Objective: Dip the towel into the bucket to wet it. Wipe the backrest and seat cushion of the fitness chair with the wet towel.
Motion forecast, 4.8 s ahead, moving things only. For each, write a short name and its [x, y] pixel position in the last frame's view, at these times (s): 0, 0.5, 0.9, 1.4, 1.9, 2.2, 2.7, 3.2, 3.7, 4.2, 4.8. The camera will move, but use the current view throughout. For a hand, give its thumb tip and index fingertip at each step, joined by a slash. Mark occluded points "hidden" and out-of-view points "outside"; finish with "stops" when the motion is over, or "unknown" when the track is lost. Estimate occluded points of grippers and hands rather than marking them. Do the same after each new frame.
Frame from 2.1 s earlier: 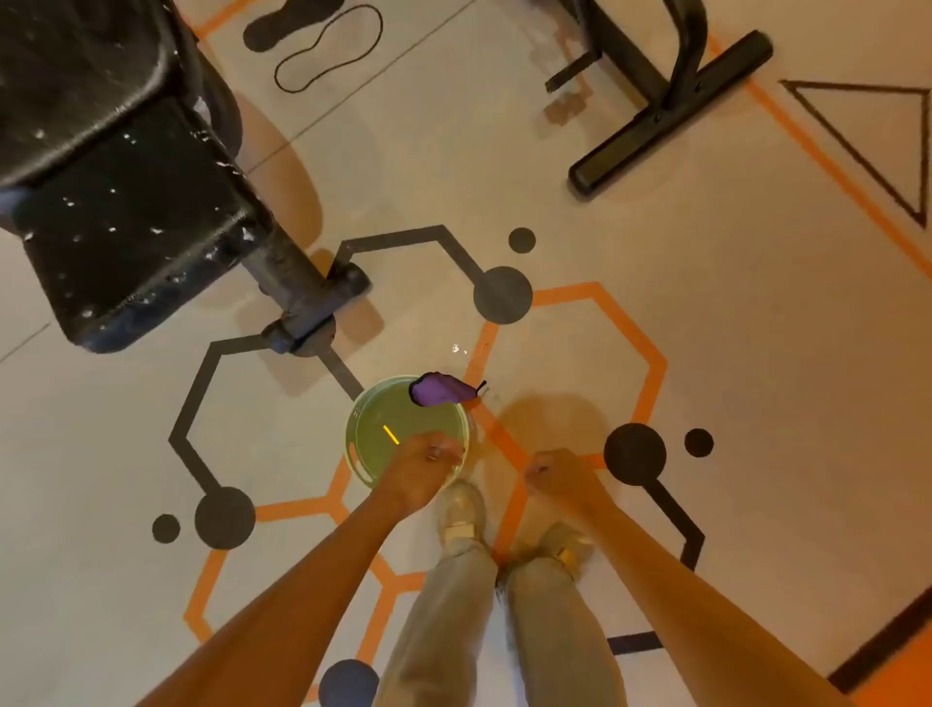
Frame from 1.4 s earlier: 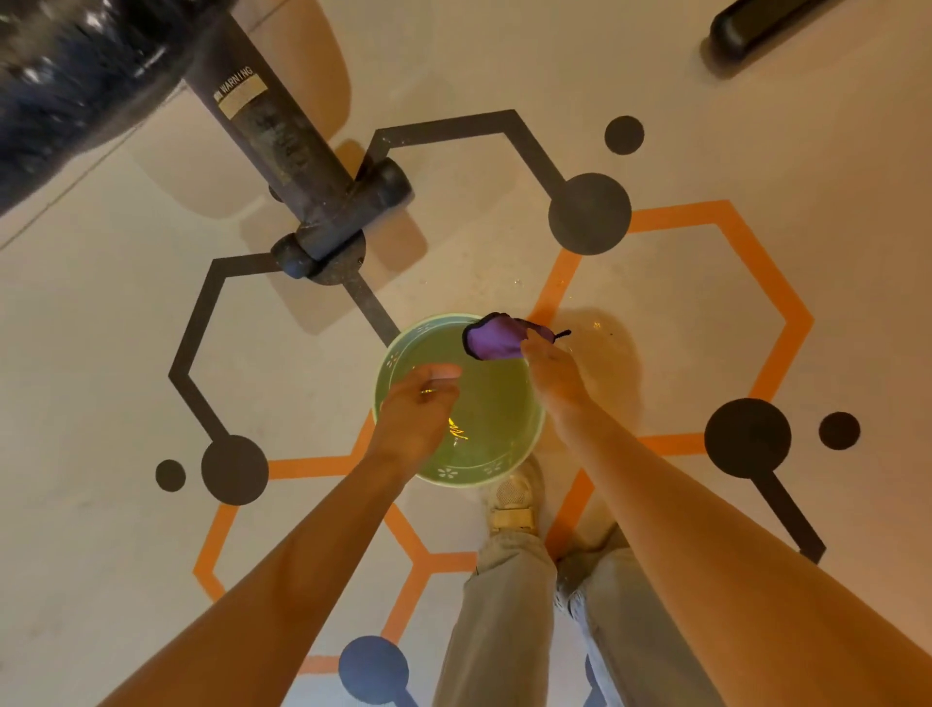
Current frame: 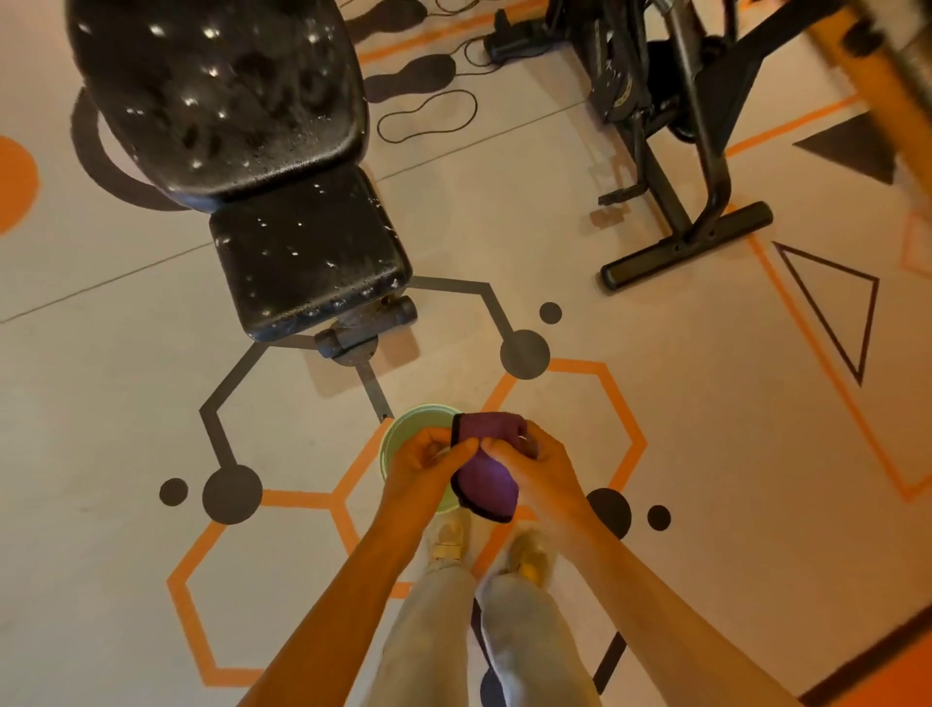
purple towel with black trim: [488, 465] [655, 450] [874, 433] [748, 172] outside outside outside outside outside outside outside
left hand: [467, 436]/[460, 433] [505, 435]/[492, 429] [504, 438]/[506, 432] [434, 311]/[445, 315] [363, 57]/[379, 43] [360, 60]/[370, 30] outside outside outside outside outside
right hand: [477, 437]/[490, 426] [622, 444]/[630, 437] [828, 443]/[819, 423] [726, 215]/[725, 209] [700, 64]/[704, 71] outside outside outside outside outside outside

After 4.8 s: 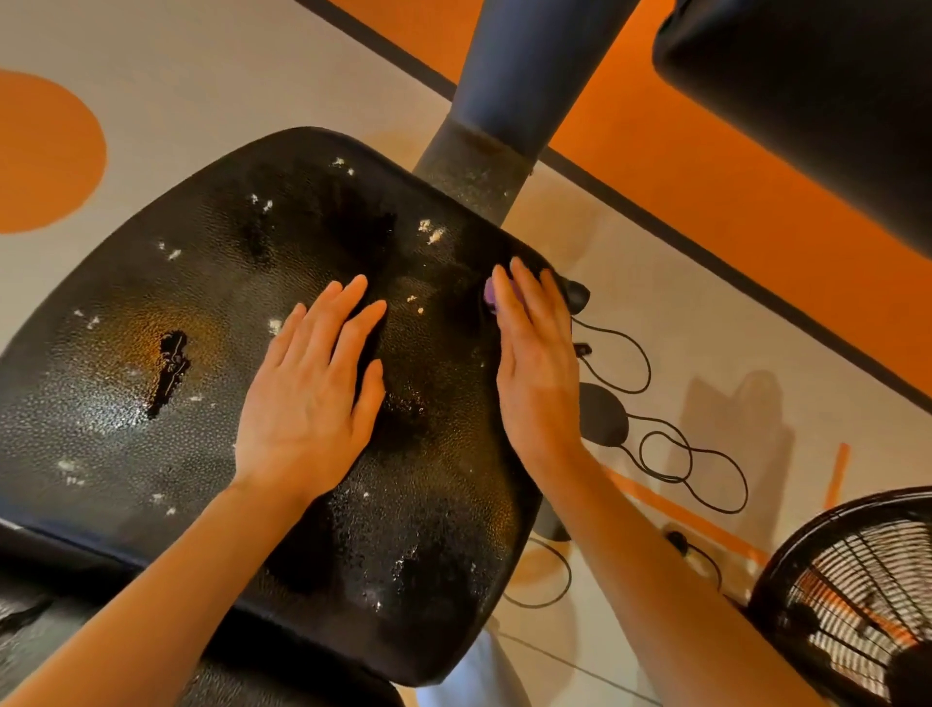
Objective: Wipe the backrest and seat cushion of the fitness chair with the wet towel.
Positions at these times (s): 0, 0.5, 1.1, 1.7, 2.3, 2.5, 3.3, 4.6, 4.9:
purple towel with black trim: [504, 306] [488, 380] [497, 252] [453, 282] [377, 334] [439, 195] [413, 225] [509, 229] [319, 120]
left hand: [376, 361]/[370, 304] [377, 359]/[369, 304] [359, 356]/[353, 290] [253, 364]/[237, 306] [252, 365]/[235, 310] stops
right hand: [504, 330]/[503, 272] [486, 416]/[479, 353] [498, 270]/[497, 220] [463, 294]/[455, 249] [384, 361]/[373, 307] [441, 204]/[437, 168] [420, 245]/[414, 199] [510, 225]/[498, 214] [330, 118]/[323, 124]

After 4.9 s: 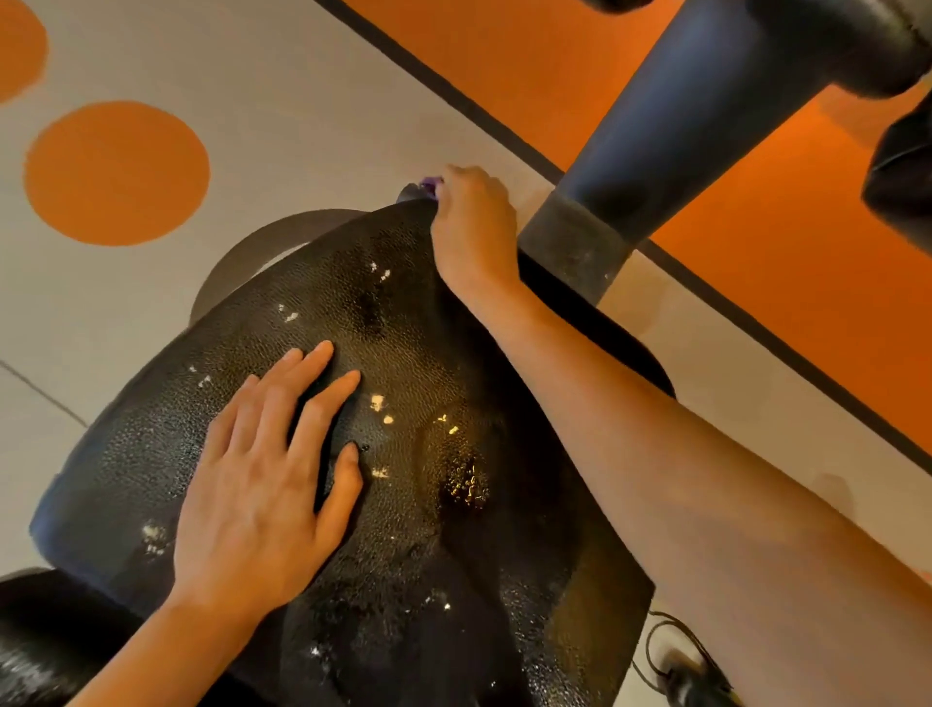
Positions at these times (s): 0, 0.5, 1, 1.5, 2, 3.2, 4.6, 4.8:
purple towel with black trim: [440, 192] [441, 206] [442, 355] [445, 214] [371, 230] [382, 328] [531, 309] [501, 476]
left hand: [351, 448]/[341, 381] [353, 445]/[344, 379] [351, 447]/[344, 379] [352, 444]/[347, 369] [245, 485]/[191, 416] [246, 486]/[190, 417] [241, 487]/[184, 420] [241, 487]/[183, 423]
right hand: [452, 192]/[441, 196] [445, 217]/[437, 181] [453, 374]/[438, 323] [447, 224]/[435, 189] [369, 246]/[362, 208] [388, 350]/[373, 301] [541, 305]/[528, 271] [507, 493]/[486, 438]

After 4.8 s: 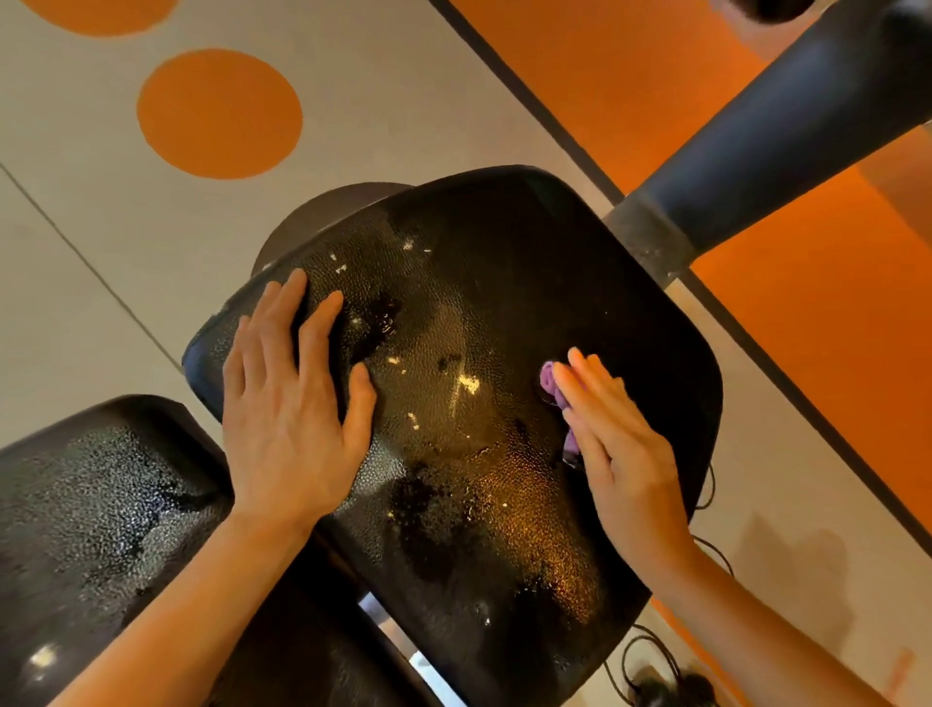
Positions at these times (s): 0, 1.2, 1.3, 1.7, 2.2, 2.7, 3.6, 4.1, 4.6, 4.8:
purple towel with black trim: [566, 407] [472, 359] [431, 300] [401, 290] [355, 215] [280, 312] [320, 276] [402, 409] [428, 444] [332, 301]
left hand: [355, 360]/[318, 297] [316, 396]/[263, 322] [317, 395]/[264, 321] [318, 394]/[264, 319] [321, 393]/[265, 319] [241, 450]/[187, 373] [253, 445]/[188, 371] [269, 449]/[190, 372] stops
right hand: [568, 422]/[560, 371] [487, 368]/[452, 317] [438, 296]/[411, 249] [405, 297]/[377, 249] [356, 222]/[345, 166] [308, 323]/[253, 272] [343, 291]/[303, 225] [413, 429]/[373, 380] [422, 453]/[417, 398] [340, 318]/[316, 255]

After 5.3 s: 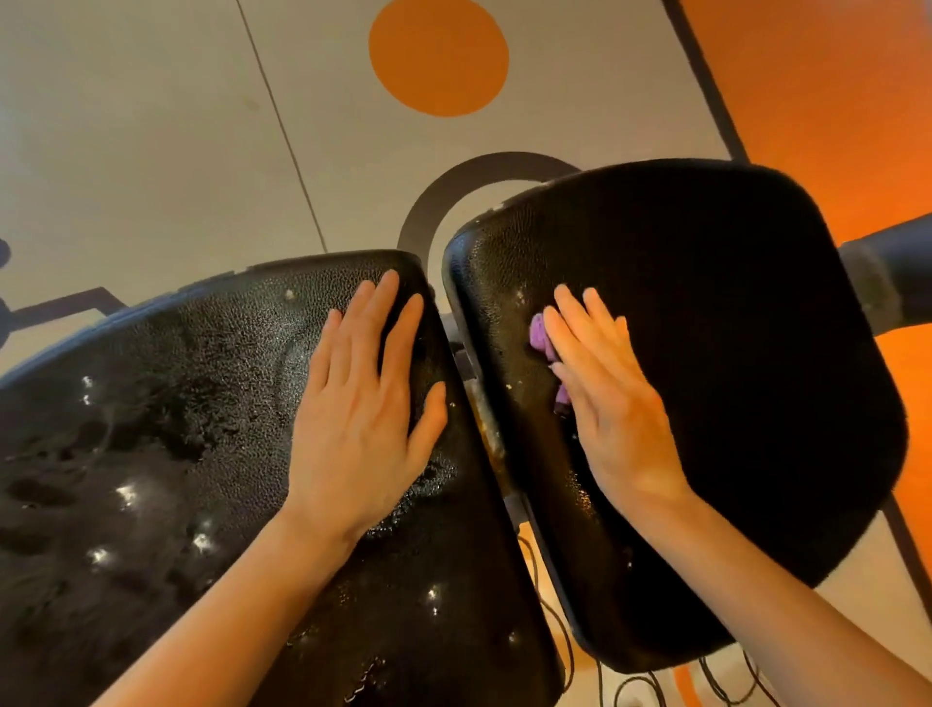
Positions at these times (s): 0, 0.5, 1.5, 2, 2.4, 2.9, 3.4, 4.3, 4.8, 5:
purple towel with black trim: [556, 359] [504, 308] [540, 475] [568, 565] [589, 599] [605, 510] [653, 407] [705, 386] [623, 524] [588, 542]
left hand: [434, 376]/[402, 297] [438, 373]/[405, 295] [433, 376]/[404, 297] [430, 380]/[404, 297] [432, 382]/[403, 301] [469, 519]/[439, 433] [467, 516]/[435, 431] [468, 517]/[440, 429] stops
right hand: [566, 368]/[558, 305] [514, 318]/[492, 260] [554, 482]/[525, 432] [598, 572]/[554, 514] [604, 600]/[572, 552] [616, 510]/[599, 454] [659, 416]/[653, 370] [704, 398]/[721, 349] [644, 533]/[635, 479] [600, 543]/[585, 494]

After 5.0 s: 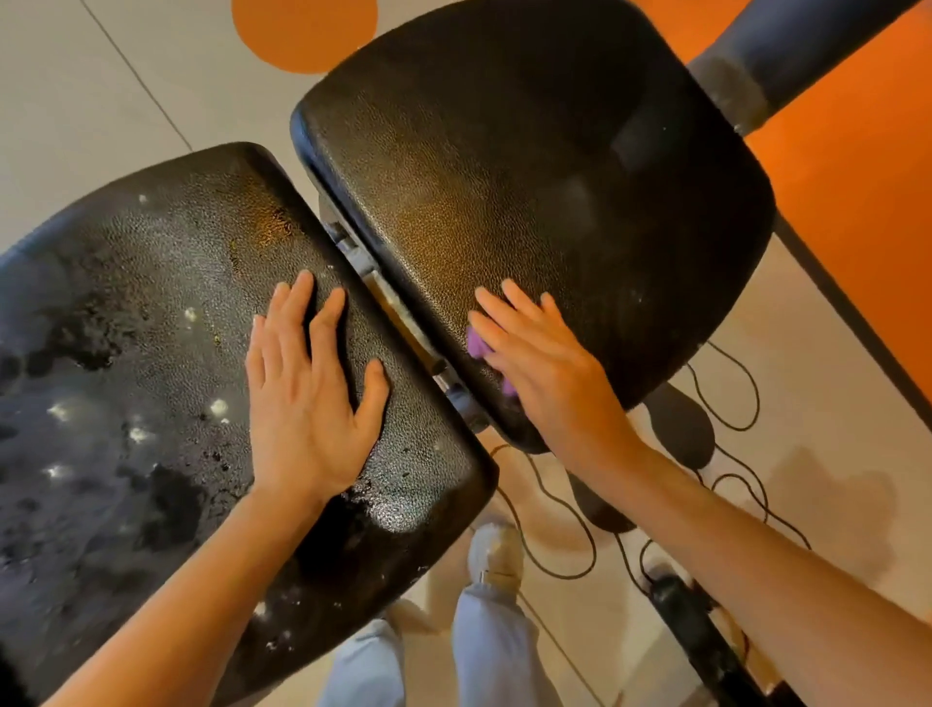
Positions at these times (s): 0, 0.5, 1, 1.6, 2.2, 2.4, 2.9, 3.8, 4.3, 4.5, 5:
purple towel with black trim: [494, 359] [493, 364] [566, 405] [668, 270] [545, 403] [665, 296] [658, 345] [585, 486] [641, 404] [596, 439] [633, 409]
left hand: [373, 356]/[328, 292] [372, 365]/[330, 294] [505, 447]/[505, 378] [494, 451]/[503, 381] [504, 448]/[503, 384] [505, 445]/[506, 378] [511, 448]/[512, 380] [550, 412]/[596, 389] [560, 418]/[607, 395] [557, 420]/[606, 394] [689, 302]/[714, 284]
right hand: [506, 357]/[478, 316] [509, 364]/[483, 339] [581, 404]/[576, 361] [683, 272]/[678, 238] [548, 414]/[539, 366] [665, 306]/[678, 260] [657, 354]/[678, 318] [575, 473]/[638, 474] [661, 397]/[689, 381] [598, 432]/[630, 411] [630, 398]/[680, 388]

